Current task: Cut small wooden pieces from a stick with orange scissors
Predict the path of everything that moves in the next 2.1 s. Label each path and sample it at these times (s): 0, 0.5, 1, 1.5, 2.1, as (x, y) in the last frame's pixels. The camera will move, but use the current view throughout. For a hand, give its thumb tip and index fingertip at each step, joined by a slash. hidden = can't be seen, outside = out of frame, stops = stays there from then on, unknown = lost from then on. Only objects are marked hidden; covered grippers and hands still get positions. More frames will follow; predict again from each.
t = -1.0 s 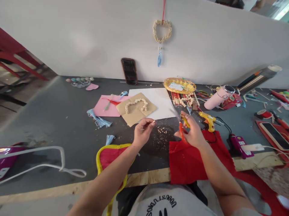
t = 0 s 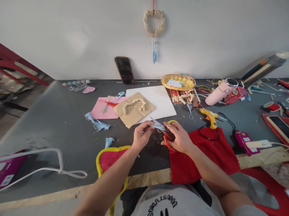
right hand: (162, 142)/(163, 122) (163, 139)/(164, 124) (163, 138)/(164, 123) (163, 137)/(164, 123) (164, 135)/(164, 123)

